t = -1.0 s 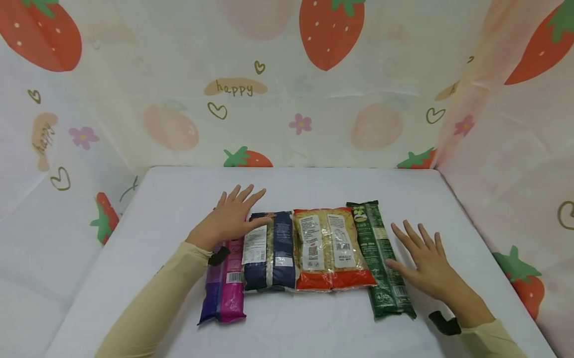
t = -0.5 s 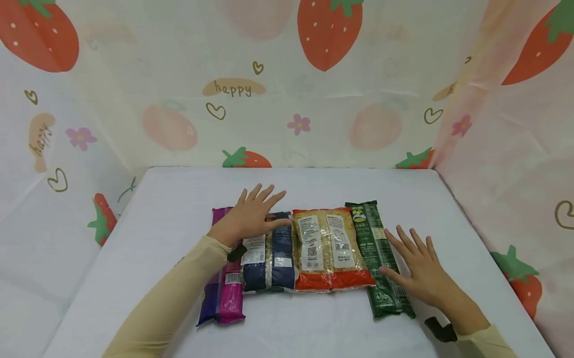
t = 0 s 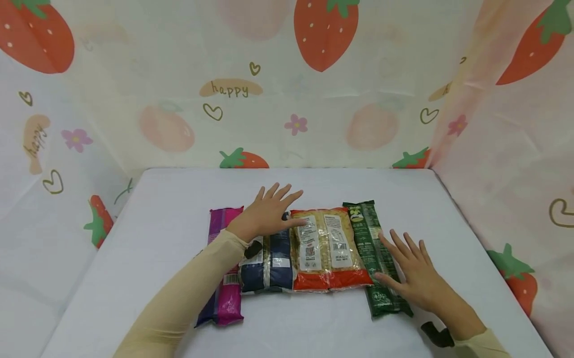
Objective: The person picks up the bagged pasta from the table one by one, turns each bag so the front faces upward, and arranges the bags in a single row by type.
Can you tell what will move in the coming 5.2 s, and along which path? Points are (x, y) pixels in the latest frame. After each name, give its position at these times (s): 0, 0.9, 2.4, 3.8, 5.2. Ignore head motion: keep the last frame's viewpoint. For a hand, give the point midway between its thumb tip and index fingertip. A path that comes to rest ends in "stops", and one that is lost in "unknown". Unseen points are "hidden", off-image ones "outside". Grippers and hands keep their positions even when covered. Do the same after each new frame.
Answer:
right hand: (367, 249) (362, 257) (361, 279) (364, 277) (372, 269)

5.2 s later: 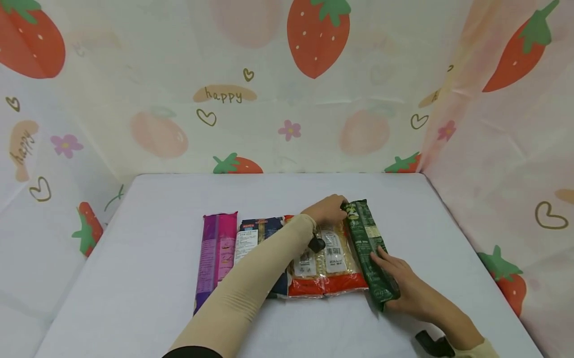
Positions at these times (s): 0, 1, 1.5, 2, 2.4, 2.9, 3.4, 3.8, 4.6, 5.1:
green spaghetti bag: (372, 251) (356, 241) (342, 239) (335, 238) (333, 238) (326, 236) (326, 235) (325, 235) (322, 230) (320, 230)
left hand: (340, 204) (326, 195) (312, 194) (305, 192) (302, 190) (293, 187) (291, 187) (289, 188) (285, 187) (284, 187)
right hand: (366, 272) (354, 263) (343, 258) (337, 254) (337, 252) (333, 252) (334, 247) (335, 246) (341, 238) (340, 243)

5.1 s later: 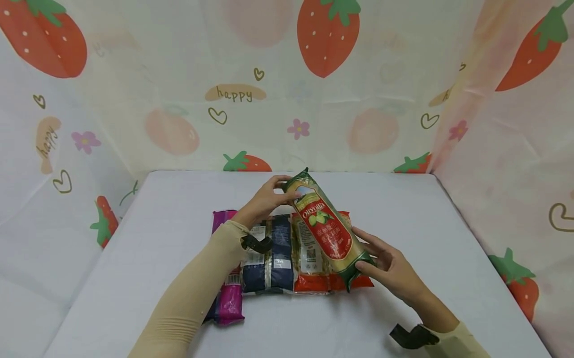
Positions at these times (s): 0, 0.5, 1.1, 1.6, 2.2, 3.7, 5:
green spaghetti bag: (326, 228) (327, 232) (331, 230) (343, 220) (359, 214) (374, 215) (383, 207)
left hand: (292, 185) (296, 185) (303, 181) (314, 176) (331, 180) (349, 194) (361, 196)
right hand: (347, 241) (344, 249) (339, 250) (349, 241) (362, 235) (376, 228) (387, 219)

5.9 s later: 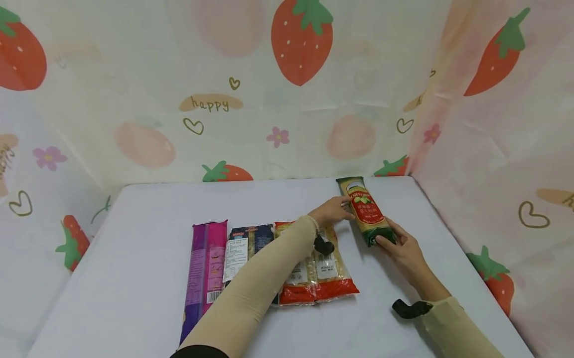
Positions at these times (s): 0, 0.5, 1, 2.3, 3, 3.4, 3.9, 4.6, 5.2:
left hand: (346, 206) (345, 207) (337, 203) (276, 199) (242, 205) (221, 210) (210, 221) (210, 228) (209, 229)
right hand: (371, 222) (370, 228) (372, 231) (336, 228) (302, 235) (279, 247) (247, 266) (209, 295) (201, 310)

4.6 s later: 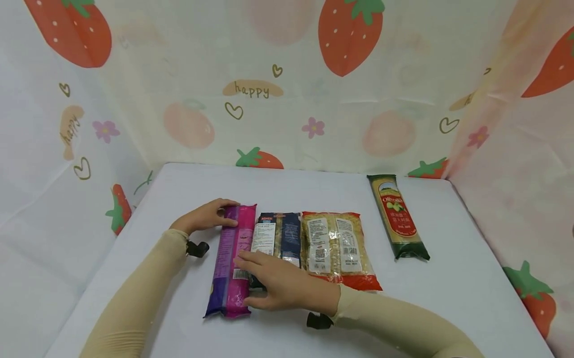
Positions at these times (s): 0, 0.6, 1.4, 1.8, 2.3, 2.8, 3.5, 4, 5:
purple and pink spaghetti bag: (232, 260) (232, 260) (232, 259) (233, 260) (229, 259) (229, 247) (245, 237) (256, 228) (279, 220)
left hand: (240, 212) (239, 213) (239, 213) (239, 214) (231, 207) (230, 195) (233, 177) (243, 184) (260, 183)
right hand: (239, 274) (229, 287) (228, 286) (229, 285) (227, 286) (231, 274) (247, 263) (259, 253) (282, 235)

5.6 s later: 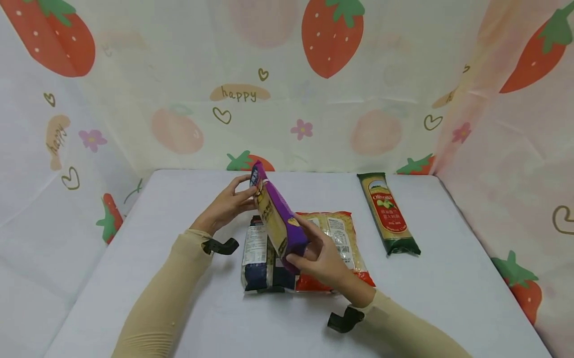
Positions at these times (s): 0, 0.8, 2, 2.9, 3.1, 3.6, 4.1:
purple and pink spaghetti bag: (280, 218) (298, 214) (331, 204) (348, 204) (352, 206) (357, 207) (359, 210)
left hand: (253, 181) (265, 180) (298, 173) (322, 181) (326, 184) (332, 188) (336, 193)
right hand: (285, 230) (315, 228) (342, 223) (355, 221) (358, 221) (362, 221) (364, 221)

